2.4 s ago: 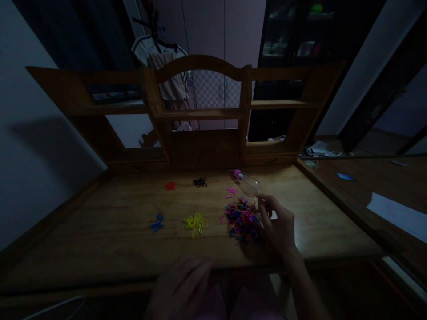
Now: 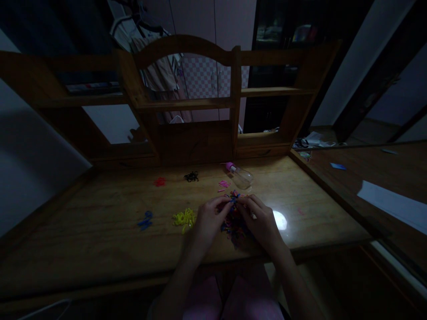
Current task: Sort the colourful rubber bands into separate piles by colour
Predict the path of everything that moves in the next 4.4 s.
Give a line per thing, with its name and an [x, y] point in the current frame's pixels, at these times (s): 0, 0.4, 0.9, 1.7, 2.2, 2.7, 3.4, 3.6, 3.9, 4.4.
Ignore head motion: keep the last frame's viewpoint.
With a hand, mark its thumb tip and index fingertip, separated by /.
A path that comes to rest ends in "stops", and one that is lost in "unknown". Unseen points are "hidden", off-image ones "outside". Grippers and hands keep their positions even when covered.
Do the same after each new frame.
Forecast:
blue rubber band: [233, 201] [233, 199] [233, 200] [224, 198] [140, 219] [138, 216] stops
black rubber band: hidden hidden hidden hidden hidden hidden [220, 201] [197, 184] hidden hidden
left hand: [232, 203]/[235, 202] [233, 202]/[233, 200] [234, 203]/[233, 203] [227, 202]/[226, 201] [136, 222]/[136, 218] [214, 214]/[219, 207] [219, 203]/[220, 203] [199, 185]/[200, 185] [201, 181]/[202, 182] [236, 202]/[236, 202]
right hand: [242, 207]/[235, 202] [239, 210]/[235, 207] [241, 208]/[237, 206] [244, 207]/[245, 210] [241, 208]/[242, 210] [238, 211]/[235, 210] [239, 211]/[235, 208] [240, 209]/[236, 206] [244, 205]/[239, 202] [244, 206]/[239, 197]

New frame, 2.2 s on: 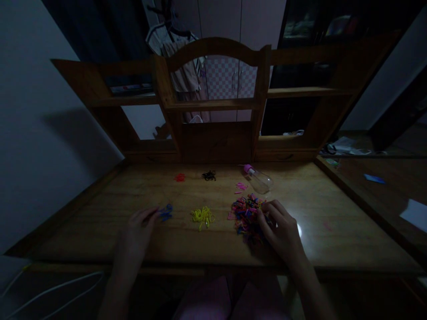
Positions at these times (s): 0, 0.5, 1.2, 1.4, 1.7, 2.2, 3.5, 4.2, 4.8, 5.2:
black rubber band: hidden hidden [238, 203] [215, 184] hidden hidden hidden hidden hidden hidden
yellow rubber band: hidden hidden hidden hidden hidden [255, 205] [204, 212] hidden hidden hidden
left hand: [158, 213]/[158, 209] [232, 216]/[237, 210] [237, 205]/[237, 206] [217, 185]/[218, 185] [220, 181]/[219, 182] [255, 207]/[255, 207] [200, 217]/[202, 211] [244, 226]/[250, 221] [244, 227]/[239, 232] [242, 226]/[242, 228]
right hand: [260, 213]/[260, 216] [256, 216]/[253, 215] [258, 216]/[254, 213] [259, 214]/[255, 211] [263, 211]/[258, 207] [263, 211]/[258, 201] [266, 215]/[264, 211] [275, 208]/[271, 206] [273, 216]/[272, 219] [275, 213]/[274, 212]

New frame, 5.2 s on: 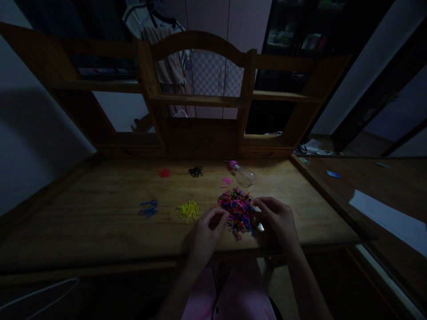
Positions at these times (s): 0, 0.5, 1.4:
yellow rubber band: hidden [234, 214] [195, 207]
left hand: [228, 216]/[228, 217] [231, 217]/[226, 201] [193, 211]/[195, 210]
right hand: [257, 203]/[256, 203] [247, 205]/[247, 203] [250, 215]/[247, 203]

